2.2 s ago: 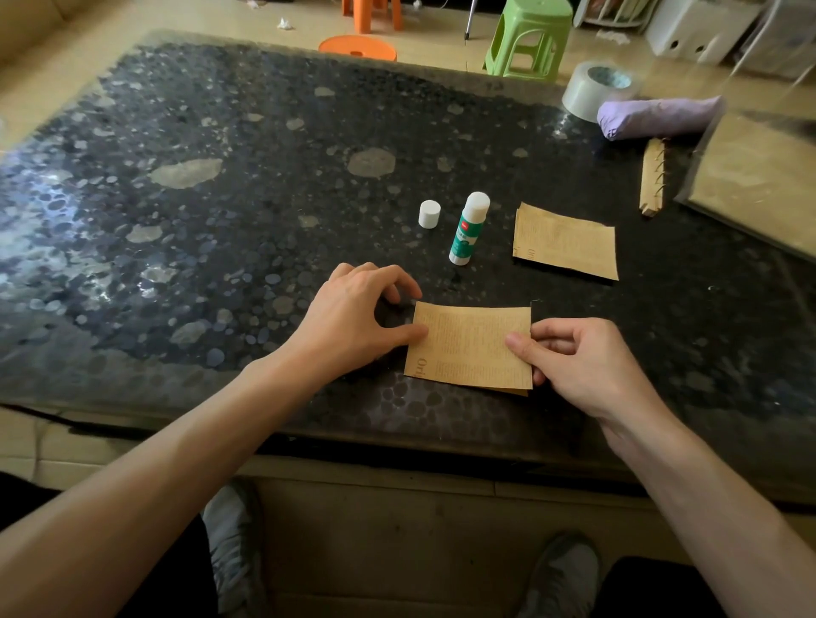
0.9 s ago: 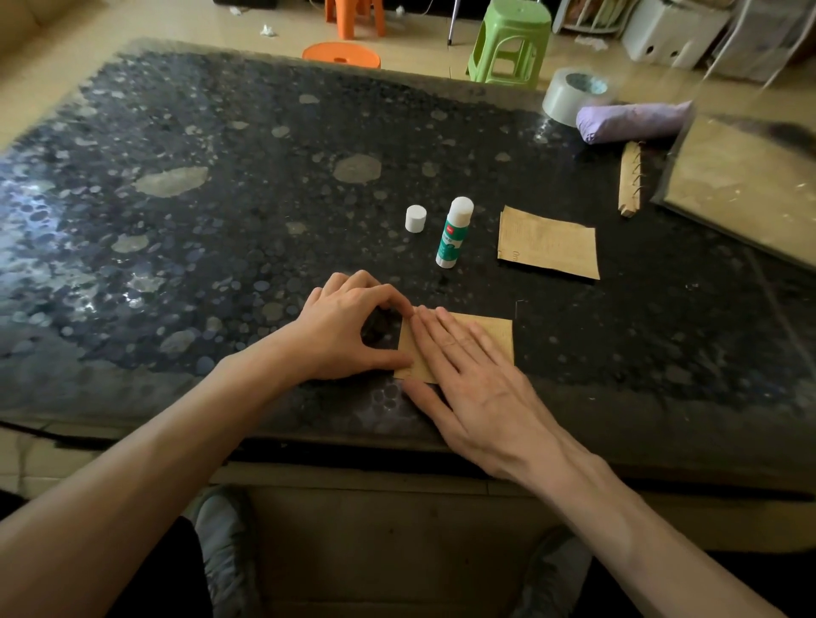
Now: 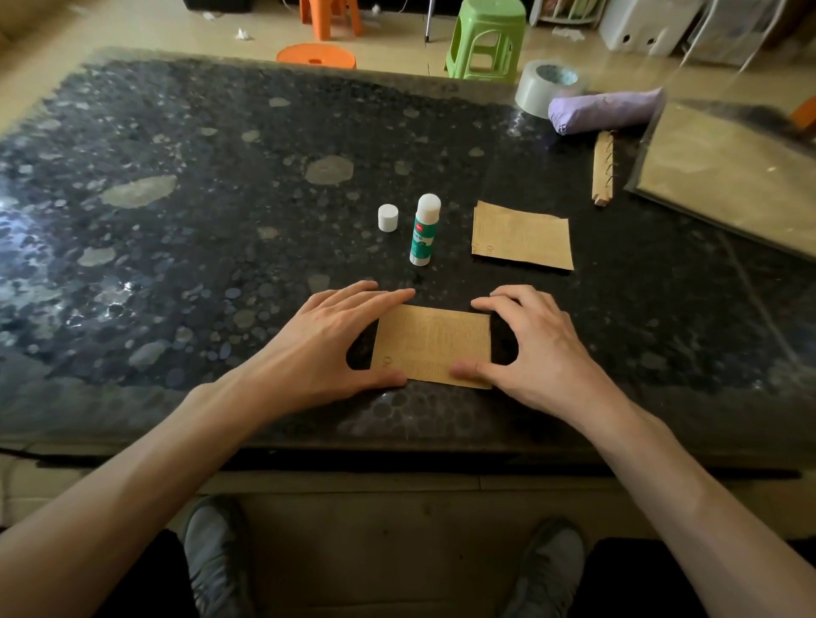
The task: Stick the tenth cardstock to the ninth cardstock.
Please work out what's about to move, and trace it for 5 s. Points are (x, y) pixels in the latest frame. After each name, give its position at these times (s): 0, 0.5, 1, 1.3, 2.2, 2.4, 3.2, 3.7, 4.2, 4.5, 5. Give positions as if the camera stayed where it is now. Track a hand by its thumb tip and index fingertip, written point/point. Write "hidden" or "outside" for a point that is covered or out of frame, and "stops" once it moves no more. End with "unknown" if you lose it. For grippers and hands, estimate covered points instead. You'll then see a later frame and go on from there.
brown cardstock: (432, 345) (428, 347) (430, 340) (434, 354) (422, 341) (429, 334) (429, 341) (421, 331) (431, 332) (434, 329) (430, 315)
left hand: (408, 380)/(410, 284) (399, 366)/(412, 279) (405, 312)/(410, 306) (418, 311)/(422, 311) (390, 296)/(402, 292) (390, 296)/(392, 294) (407, 318)/(411, 314) (393, 306)/(403, 306) (415, 312)/(418, 311) (411, 321)/(416, 319) (389, 304)/(401, 298)
right hand: (447, 367)/(471, 296) (451, 351)/(470, 305) (440, 321)/(445, 301) (430, 313)/(431, 311) (468, 305)/(466, 299) (475, 297)/(473, 293) (440, 311)/(446, 313) (463, 308)/(474, 297) (431, 315)/(441, 306) (437, 314)/(445, 308) (460, 304)/(468, 295)

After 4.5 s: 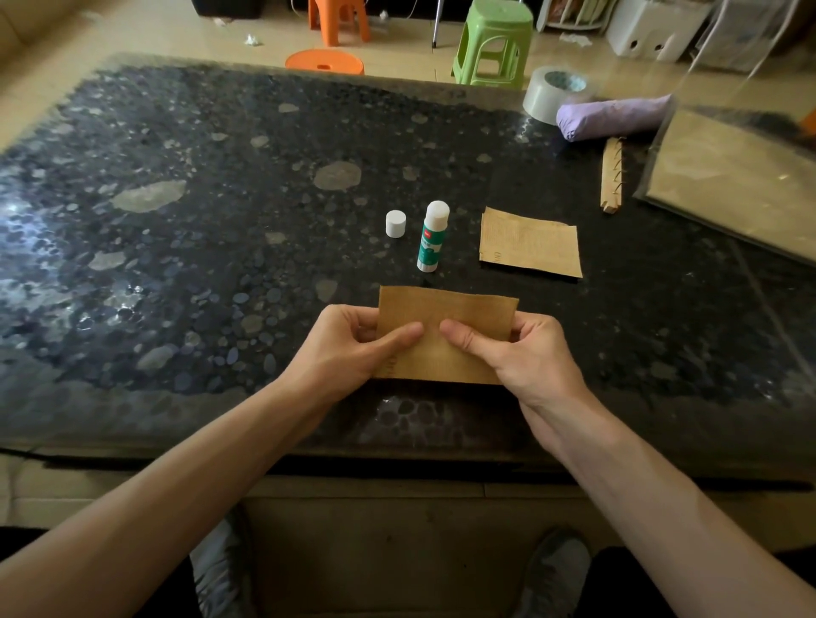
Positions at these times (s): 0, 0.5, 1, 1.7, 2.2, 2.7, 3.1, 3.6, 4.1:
brown cardstock: (442, 336) (438, 322) (443, 315) (440, 327) (435, 312) (437, 327) (441, 316) (436, 311) (436, 312)
left hand: (419, 328)/(424, 326) (397, 311)/(409, 305) (405, 308)/(415, 303) (412, 326)/(415, 321) (397, 306)/(400, 305) (424, 343)/(420, 336) (403, 325)/(412, 322) (405, 321)/(410, 317) (421, 341)/(422, 340)
right hand: (445, 322)/(453, 316) (469, 312)/(476, 303) (461, 310)/(467, 294) (456, 321)/(461, 312) (476, 310)/(477, 309) (442, 327)/(454, 316) (462, 320)/(467, 312) (471, 315)/(470, 313) (442, 335)/(451, 325)

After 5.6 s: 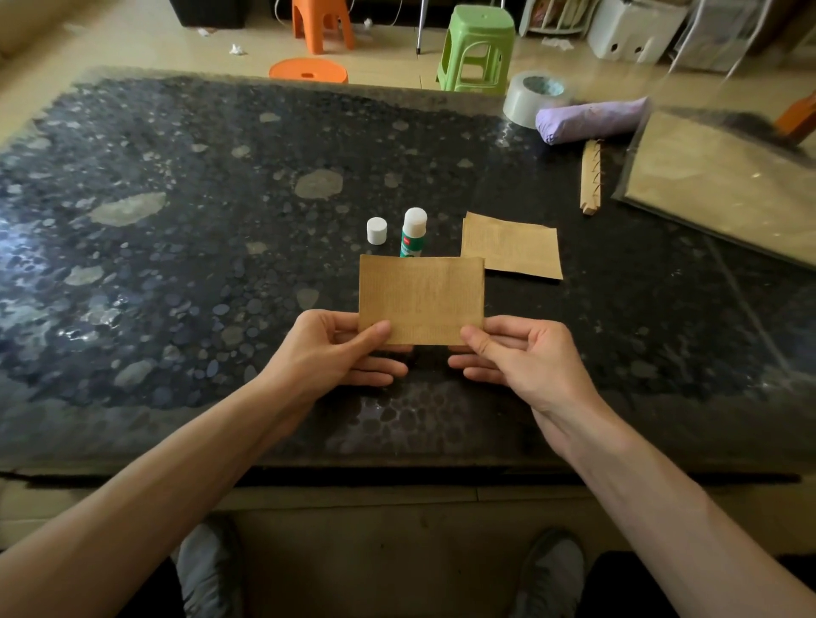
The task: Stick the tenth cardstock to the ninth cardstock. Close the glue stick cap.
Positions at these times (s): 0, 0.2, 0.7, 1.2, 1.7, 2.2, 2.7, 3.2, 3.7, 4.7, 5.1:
brown cardstock: (421, 301) (463, 295) (525, 241) (511, 245) stops
green and white glue stick: (412, 241) (412, 241) (412, 241) (412, 241) (394, 246) (360, 261) (364, 263) (362, 263) (363, 270) (363, 272) (341, 281)
left hand: (390, 324)/(401, 329) (408, 315)/(418, 326) (452, 280)/(462, 292) (405, 285)/(412, 280) (350, 290)/(353, 273) (355, 257)/(369, 246) (351, 264)/(367, 259) (349, 265)/(365, 257) (351, 269)/(365, 261) (355, 274)/(366, 265) (335, 260)/(356, 268)
right hand: (468, 329)/(467, 323) (514, 313)/(509, 307) (569, 256)/(566, 250) (461, 261)/(485, 236) (378, 261)/(385, 252) (387, 293)/(372, 290) (392, 300)/(395, 279) (397, 297)/(399, 281) (406, 285)/(393, 286) (396, 301)/(400, 281) (391, 263)/(400, 241)

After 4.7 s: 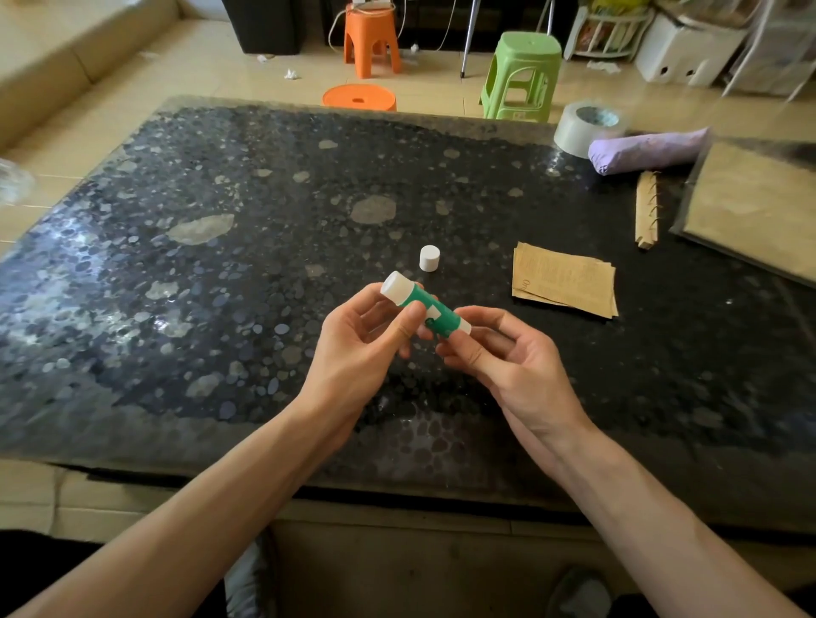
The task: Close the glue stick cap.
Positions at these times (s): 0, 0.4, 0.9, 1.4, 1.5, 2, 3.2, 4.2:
green and white glue stick: (426, 306) (403, 313) (394, 319) (419, 336) (424, 341) (423, 350) (409, 365) (448, 284)
white glue stick cap: (430, 259) (430, 259) (427, 262) (481, 321) (482, 328) (464, 347) (449, 366) (448, 262)
left hand: (419, 307)/(428, 298) (398, 293)/(416, 299) (393, 295)/(415, 292) (442, 338)/(435, 331) (448, 346)/(441, 336) (444, 363)/(441, 343) (432, 378)/(437, 357) (462, 293)/(445, 269)
right hand: (456, 336)/(457, 314) (449, 295)/(457, 273) (417, 263)/(416, 248) (480, 325)/(482, 300) (484, 337)/(486, 307) (474, 361)/(467, 327) (454, 378)/(449, 348) (478, 330)/(479, 291)

